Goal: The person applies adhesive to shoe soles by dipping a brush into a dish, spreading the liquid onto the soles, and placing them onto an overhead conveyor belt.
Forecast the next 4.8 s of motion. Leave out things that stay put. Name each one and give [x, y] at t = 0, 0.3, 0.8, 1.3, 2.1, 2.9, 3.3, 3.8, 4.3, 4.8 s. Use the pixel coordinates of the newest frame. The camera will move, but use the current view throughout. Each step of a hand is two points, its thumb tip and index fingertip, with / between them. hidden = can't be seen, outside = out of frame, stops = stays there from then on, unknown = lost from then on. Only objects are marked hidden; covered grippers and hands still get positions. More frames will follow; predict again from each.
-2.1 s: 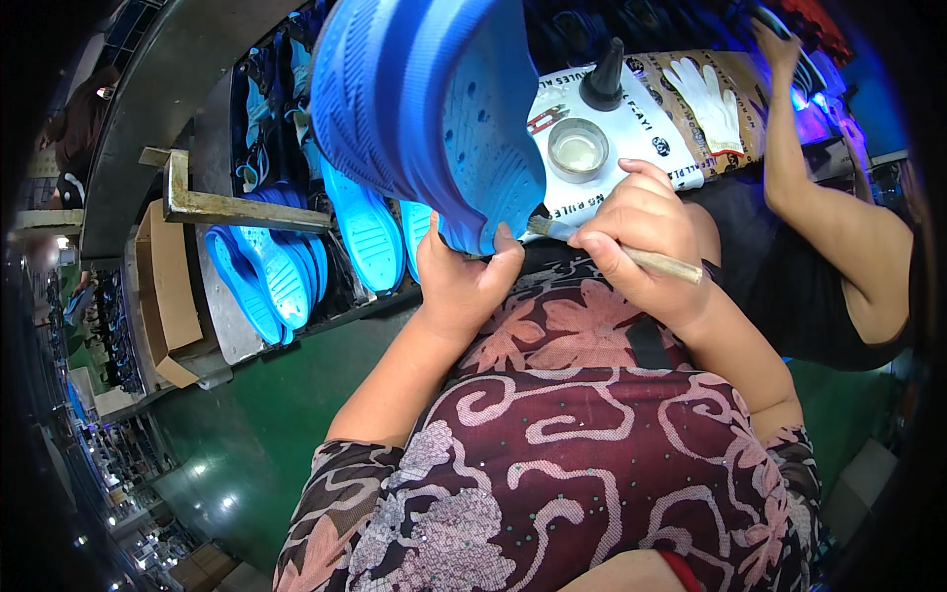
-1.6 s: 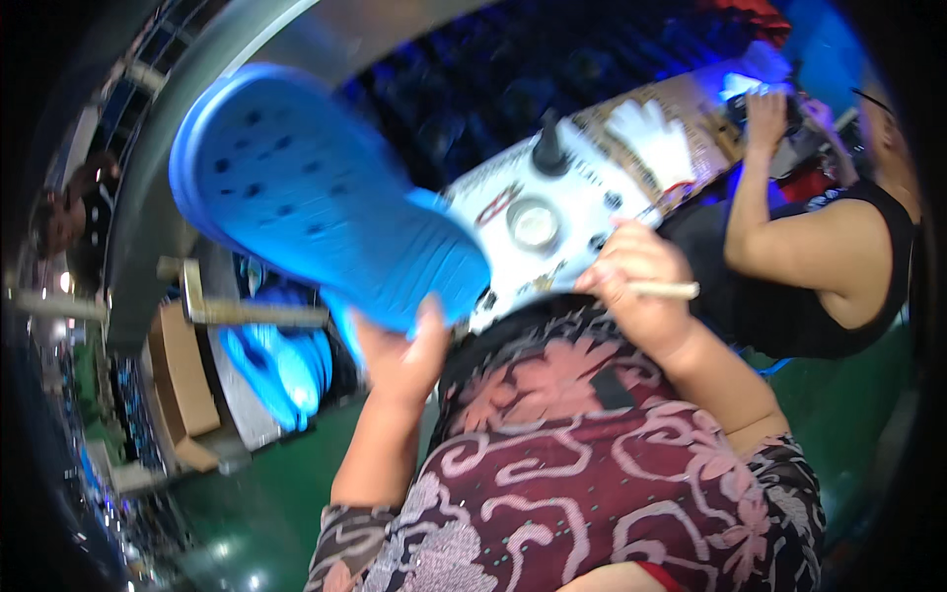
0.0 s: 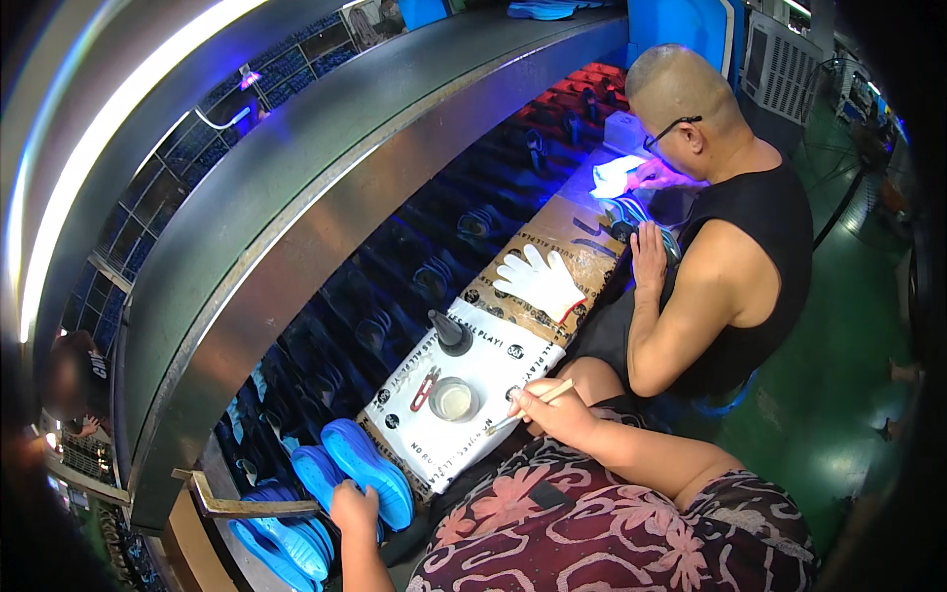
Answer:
wooden-handled glue brush: [530, 406] [527, 403] [543, 372] [466, 389] [487, 390] [463, 446] [465, 445] [469, 449] [463, 457] [463, 441]
blue shoe sole: [367, 471] [367, 469] [348, 462] [355, 461] [342, 420] [367, 425] [369, 427] [369, 429] [365, 421] [374, 413]
left hand: [367, 489]/[353, 487] [359, 488]/[345, 484] [371, 500]/[367, 479] [396, 492]/[376, 475] [397, 462]/[374, 446] [415, 469]/[398, 450] [417, 470]/[401, 452] [417, 468]/[401, 449] [417, 464]/[391, 456] [418, 462]/[375, 445]
right hand: [515, 394]/[512, 411] [510, 390]/[507, 408] [531, 355]/[523, 376] [449, 388]/[459, 389] [471, 371]/[473, 391] [436, 447]/[453, 446] [436, 447]/[451, 446] [443, 454]/[456, 450] [439, 458]/[450, 456] [438, 440]/[451, 444]

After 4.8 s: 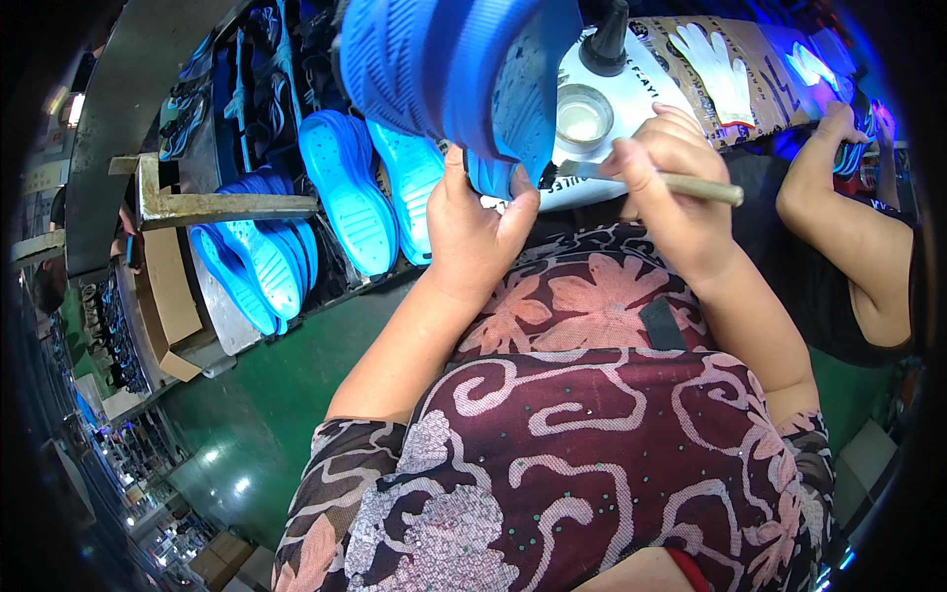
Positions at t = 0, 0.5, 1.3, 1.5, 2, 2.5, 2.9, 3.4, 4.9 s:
wooden-handled glue brush: [651, 179] [656, 190] [761, 182] [767, 195] [767, 194] [693, 149] [686, 174] [685, 170] [699, 216]
blue shoe sole: [471, 81] [478, 83] [557, 36] outside hidden hidden hidden hidden hidden
blue shoe sole: [410, 185] [410, 185] [410, 185] [410, 185] [410, 185] [410, 185] [410, 185] [379, 135] [522, 63]
left hand: [520, 177]/[471, 120] [523, 186]/[488, 139] [583, 221]/[565, 95] unknown
right hand: [614, 154]/[619, 171] [619, 166]/[634, 181] [765, 154]/[742, 172] [772, 168]/[755, 180] [774, 172]/[749, 188] [690, 126]/[659, 146] [693, 139]/[659, 165] [691, 138]/[655, 164] [672, 195]/[675, 202]

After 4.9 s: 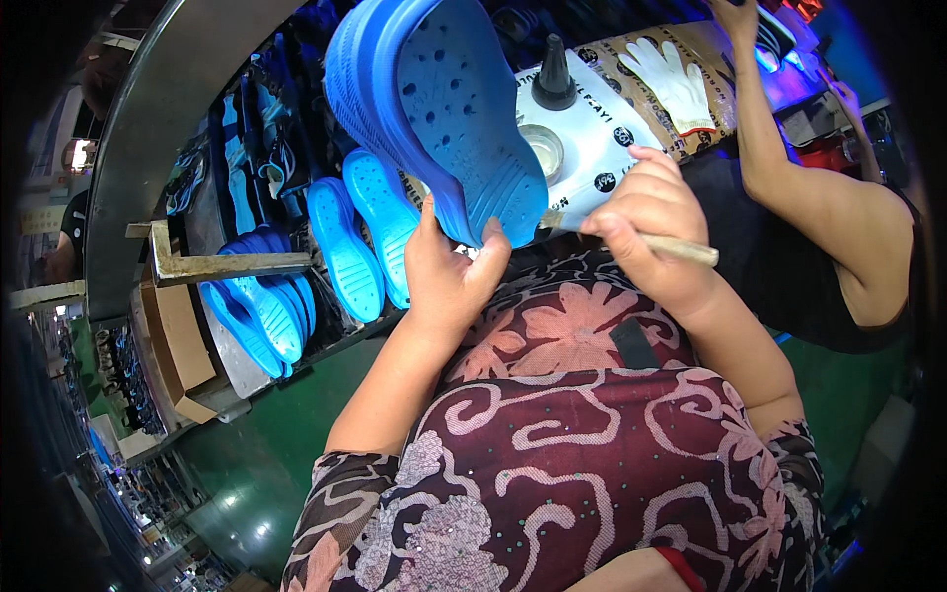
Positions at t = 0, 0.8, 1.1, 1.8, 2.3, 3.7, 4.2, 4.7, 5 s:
wooden-handled glue brush: [629, 238] [621, 236] [636, 227] [715, 201] [734, 211] [576, 149] [589, 135] [621, 146] [595, 227]
blue shoe sole: [451, 126] [447, 138] [437, 142] [455, 71] hidden hidden hidden hidden hidden
blue shoe sole: [385, 219] [385, 219] [385, 219] [385, 219] [385, 219] [385, 219] [396, 207] [354, 162] [369, 133]
left hand: [491, 225]/[469, 187] [501, 227]/[480, 202] [498, 224]/[472, 194] [454, 203]/[422, 129] unknown
right hand: [596, 223]/[605, 228] [591, 220]/[601, 229] [604, 211]/[612, 219] [703, 172]/[691, 192] [726, 185]/[715, 201] [558, 137]/[561, 143] [571, 113]/[567, 130] [638, 102]/[602, 131] [572, 198]/[572, 220]

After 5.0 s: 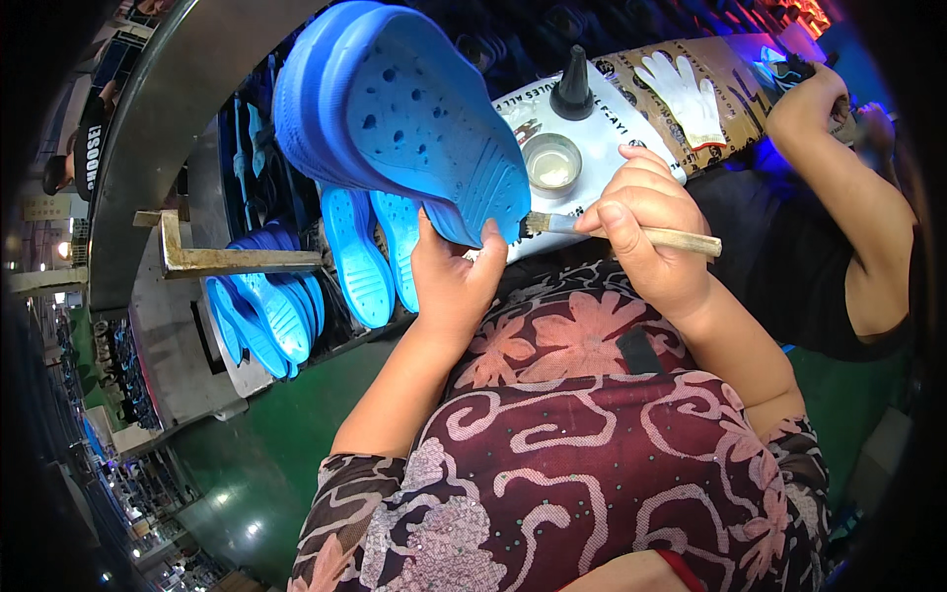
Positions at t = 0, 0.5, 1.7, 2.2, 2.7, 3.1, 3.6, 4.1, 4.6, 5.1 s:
wooden-handled glue brush: [621, 234] [622, 226] [616, 239] [632, 256] [722, 231] [742, 225] [694, 213] [662, 212] [640, 204] [616, 227]
blue shoe sole: [414, 126] [419, 136] [416, 163] [421, 159] [769, 69] hidden hidden hidden hidden hidden
blue shoe sole: [355, 252] [355, 252] [355, 252] [355, 252] [355, 252] [355, 252] [355, 252] [341, 241] [340, 173] [381, 137]
left hand: [492, 224]/[455, 185] [493, 235]/[464, 203] [493, 235]/[481, 201] [489, 225]/[475, 200] [668, 225]/[649, 140] unknown
right hand: [601, 205]/[598, 227] [589, 199]/[595, 221] [572, 226]/[590, 231] [595, 230]/[611, 239] [685, 194]/[689, 213] [737, 200]/[727, 221] [684, 189]/[678, 212] [667, 177]/[654, 206] [630, 166]/[612, 207] [580, 203]/[593, 225]

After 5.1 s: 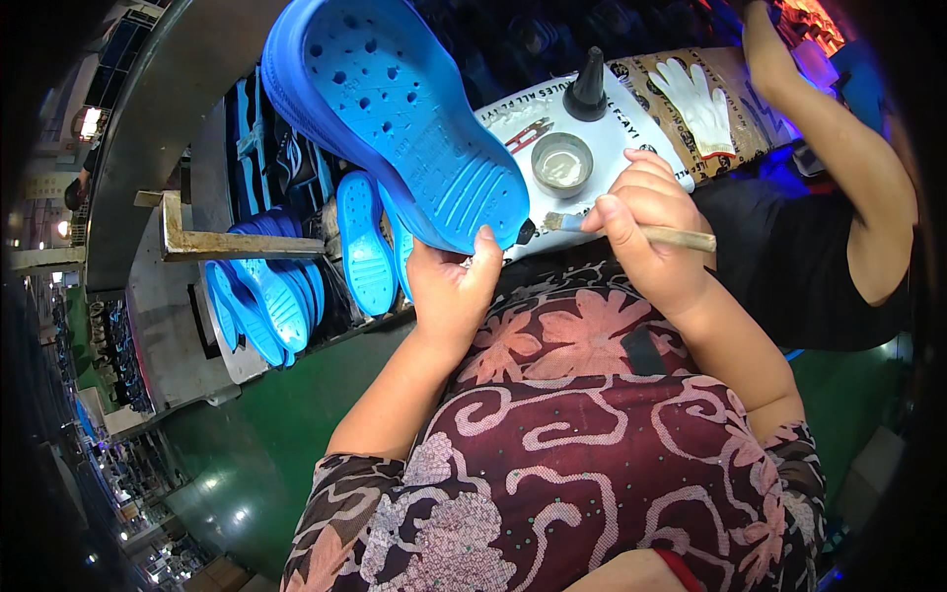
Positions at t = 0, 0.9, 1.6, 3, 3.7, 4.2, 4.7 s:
wooden-handled glue brush: [629, 231] [631, 244] [628, 237] [741, 240] [706, 227] [683, 217] [596, 156]
blue shoe sole: [400, 126] [378, 142] [367, 153] hidden hidden hidden hidden
blue shoe sole: [401, 249] [401, 249] [401, 249] [401, 249] [401, 249] [429, 229] [433, 228]
right hand: [595, 205]/[606, 227] [594, 221]/[602, 234] [595, 209]/[602, 228] [738, 212]/[725, 232] [702, 201]/[688, 222] [672, 190]/[657, 214] [576, 145]/[585, 155]

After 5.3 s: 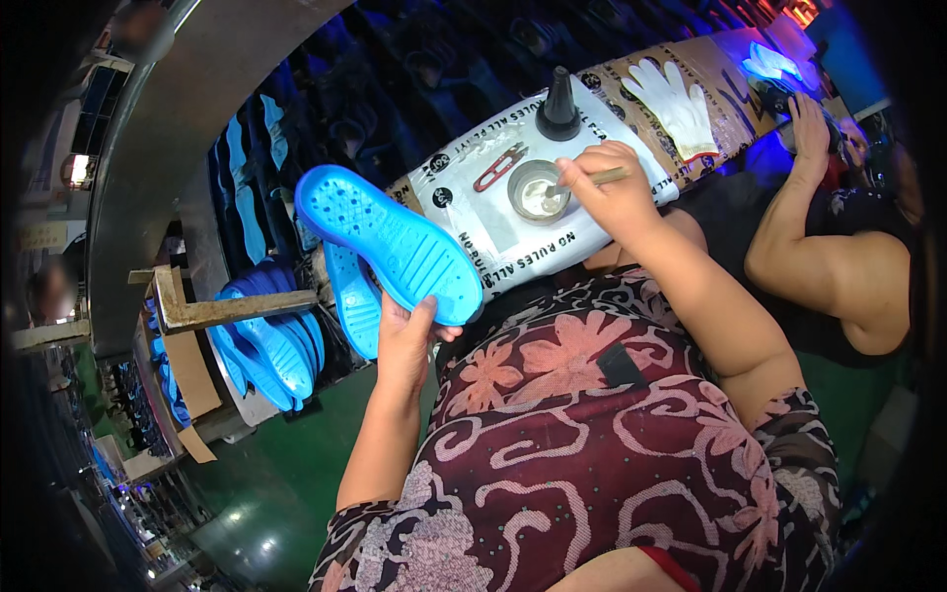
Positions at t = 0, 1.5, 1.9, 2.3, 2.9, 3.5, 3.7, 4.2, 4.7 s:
wooden-handled glue brush: [586, 181] [592, 259] [598, 268] [596, 283] [605, 285] [746, 258] [735, 242] [712, 233] [652, 232]
blue shoe sole: [389, 246] [388, 200] [391, 202] [390, 211] [415, 223] hidden hidden hidden hidden
blue shoe sole: [352, 300] [352, 300] [352, 300] [352, 300] [352, 300] [352, 300] [352, 300] [352, 300] [357, 270]
left hand: [431, 295]/[419, 272] [476, 273]/[438, 239] [481, 270]/[444, 239] [489, 272]/[445, 245] [484, 272]/[455, 248] [821, 108]/[781, 61] unknown
right hand: [564, 162]/[575, 177] [544, 240]/[570, 252] [545, 260]/[569, 262] [540, 274]/[570, 276] [555, 265]/[576, 269] [699, 217]/[699, 238] [724, 213]/[723, 235] [699, 208]/[693, 229] [634, 210]/[631, 230]

